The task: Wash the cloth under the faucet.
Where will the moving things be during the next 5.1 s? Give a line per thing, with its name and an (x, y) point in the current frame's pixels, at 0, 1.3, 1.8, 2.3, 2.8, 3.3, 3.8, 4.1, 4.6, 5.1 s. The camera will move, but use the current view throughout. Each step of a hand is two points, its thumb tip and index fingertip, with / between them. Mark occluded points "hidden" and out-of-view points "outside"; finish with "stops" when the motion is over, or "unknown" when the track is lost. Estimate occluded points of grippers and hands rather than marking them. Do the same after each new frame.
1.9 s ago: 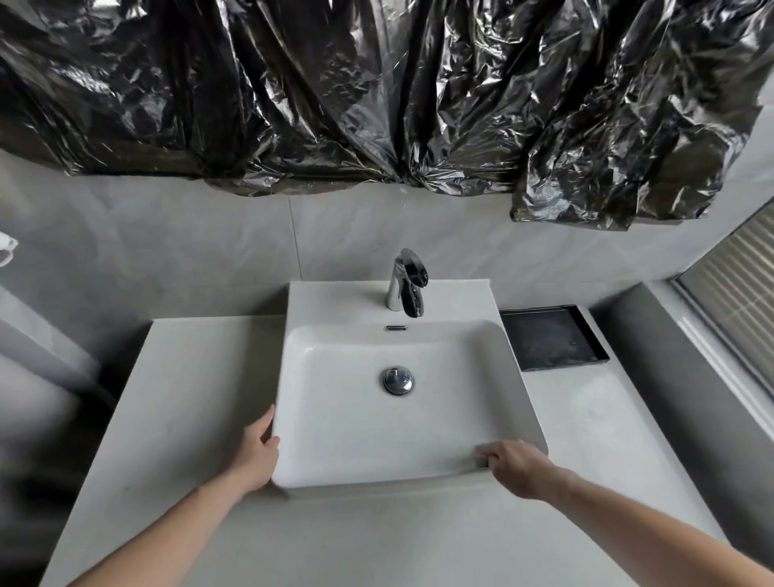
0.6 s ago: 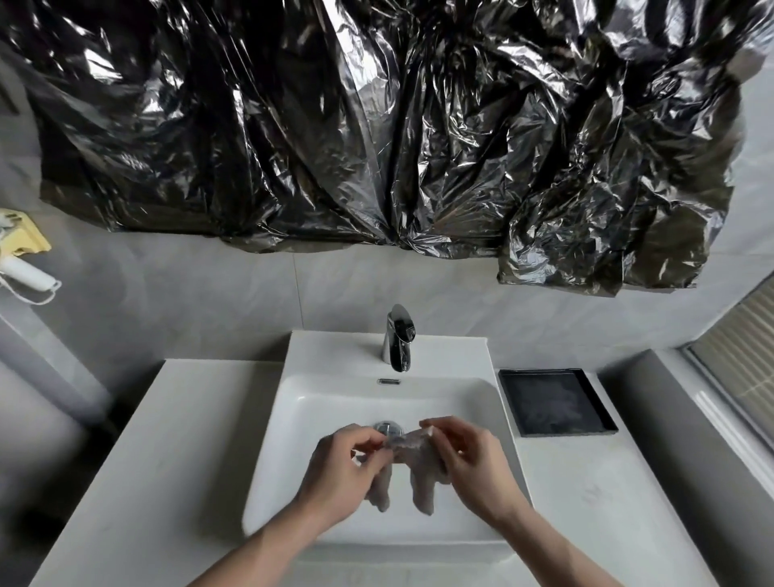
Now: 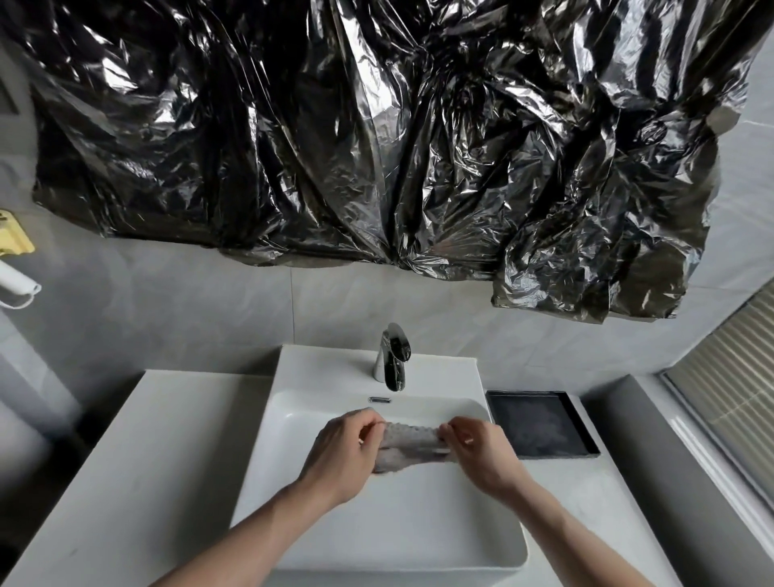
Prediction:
gray patterned cloth: (409, 445) (387, 451) (390, 414) (386, 422) (382, 429) (395, 415) (388, 406) (389, 407) (386, 405) (394, 407)
left hand: (379, 422)/(380, 438) (386, 402)/(397, 405) (356, 405)/(356, 392) (384, 402)/(371, 411) (370, 432)/(366, 409) (387, 406)/(388, 400) (365, 413)/(363, 394) (381, 405)/(381, 403) (371, 389)/(368, 392) (380, 404)/(378, 410)
right hand: (445, 423)/(460, 448) (396, 437)/(393, 404) (396, 402)/(402, 405) (393, 430)/(396, 423) (400, 394)/(397, 404) (409, 431)/(405, 408) (393, 413)/(389, 412) (394, 416)/(397, 394) (381, 424)/(385, 417) (397, 411)/(395, 420)

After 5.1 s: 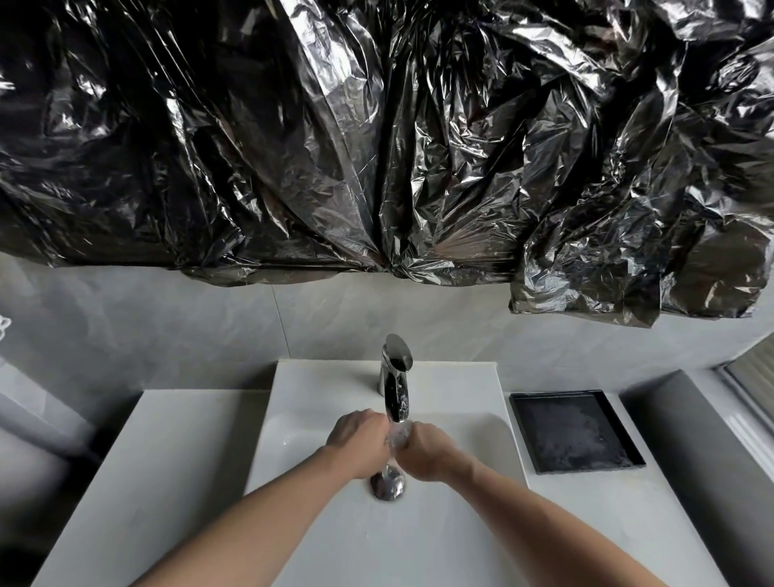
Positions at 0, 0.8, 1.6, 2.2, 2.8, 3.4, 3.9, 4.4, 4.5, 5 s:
gray patterned cloth: (398, 436) (396, 442) (393, 434) (393, 432) (395, 442) (385, 452) (409, 463) (393, 448) (391, 436) (416, 455)
left hand: (382, 435)/(379, 442) (389, 421)/(386, 445) (378, 431)/(387, 446) (375, 436)/(376, 416) (388, 424)/(376, 452) (352, 422)/(342, 445) (410, 463)/(411, 466) (358, 423)/(376, 418) (369, 396)/(390, 369) (384, 414)/(415, 366)
right hand: (402, 440)/(400, 449) (394, 454)/(395, 452) (414, 443)/(399, 444) (397, 435)/(400, 450) (409, 430)/(416, 447) (461, 403)/(442, 421) (444, 403)/(428, 423) (389, 450)/(383, 450) (385, 429)/(394, 446) (407, 449)/(414, 463)

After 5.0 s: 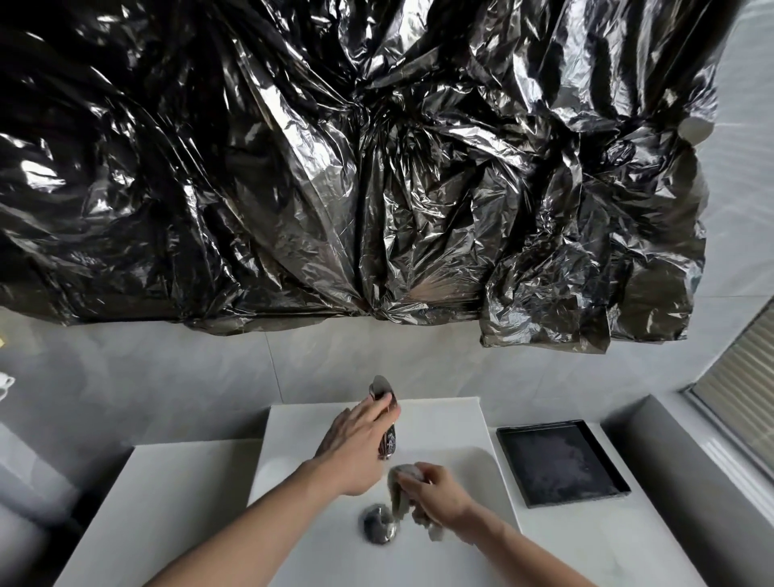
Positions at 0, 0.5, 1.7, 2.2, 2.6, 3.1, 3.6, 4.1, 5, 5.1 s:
gray patterned cloth: (404, 487) (401, 468) (380, 477) (395, 456) (375, 473) (379, 478) (387, 495) (381, 480) outside outside
left hand: (372, 447)/(399, 400) (381, 462)/(388, 457) (367, 493)/(367, 494) (370, 472)/(394, 429) (358, 465)/(357, 473) (379, 470)/(370, 496) (365, 490)/(390, 457) (373, 465)/(373, 498) outside outside
right hand: (395, 481)/(403, 496) (419, 495)/(420, 459) (402, 472)/(387, 471) (385, 471)/(396, 472) (380, 488)/(400, 496) (386, 479)/(388, 467) (387, 462)/(382, 502) (393, 481)/(396, 477) outside outside

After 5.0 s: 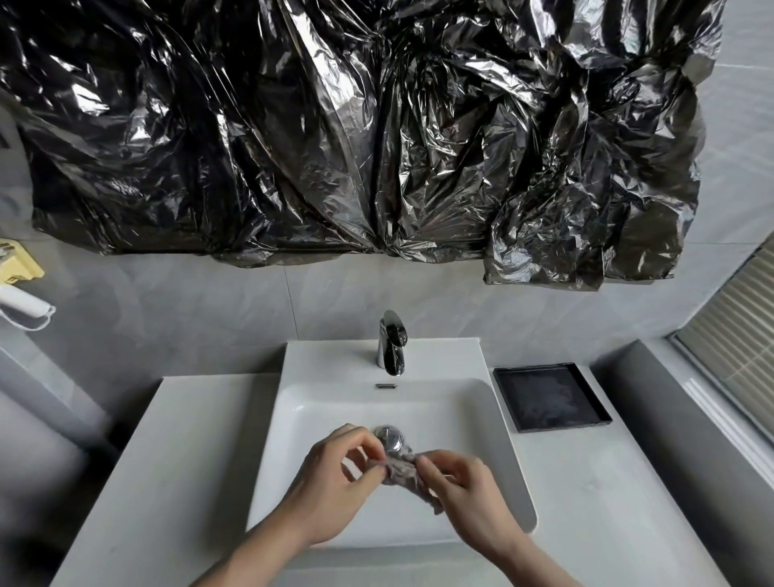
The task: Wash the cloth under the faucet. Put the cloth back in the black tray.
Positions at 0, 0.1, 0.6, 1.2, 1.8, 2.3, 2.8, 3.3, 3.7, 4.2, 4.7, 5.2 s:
gray patterned cloth: (406, 476) (406, 488) (436, 554) (438, 557) (437, 577) (418, 560) outside outside outside outside outside outside
left hand: (381, 466)/(382, 464) (386, 487)/(387, 480) (395, 576)/(392, 532) outside/(440, 569) (418, 557)/(422, 561) (379, 512)/(376, 521) outside outside outside outside outside outside
right hand: (416, 460)/(415, 488) (418, 474)/(414, 493) (440, 491)/(437, 524) (438, 512)/(446, 532) (432, 523)/(448, 542) (473, 515)/(475, 538) outside/(447, 586) outside outside outside outside outside

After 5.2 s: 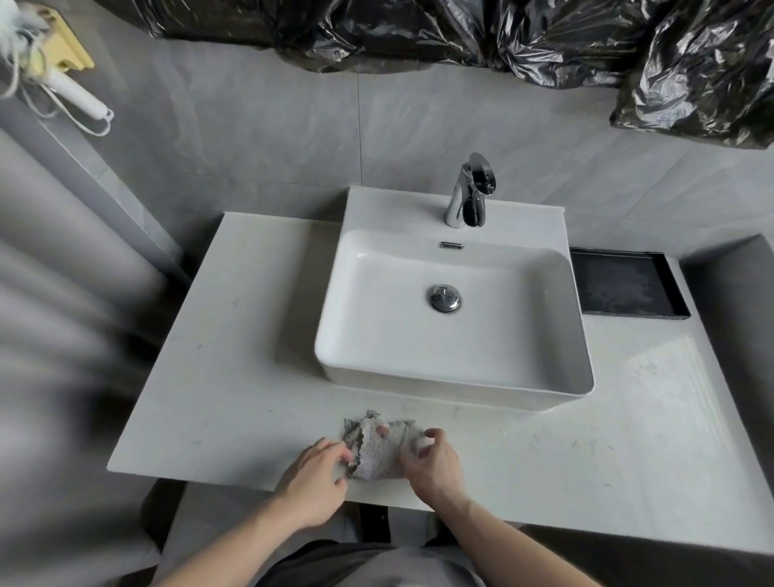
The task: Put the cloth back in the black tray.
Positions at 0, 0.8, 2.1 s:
gray patterned cloth: (380, 448) (588, 412) (643, 270)
left hand: (343, 474)/(357, 458) (578, 426)/(548, 414) (618, 266)/(615, 245)
right hand: (403, 445)/(423, 439) (616, 415)/(621, 407) (665, 262)/(666, 264)

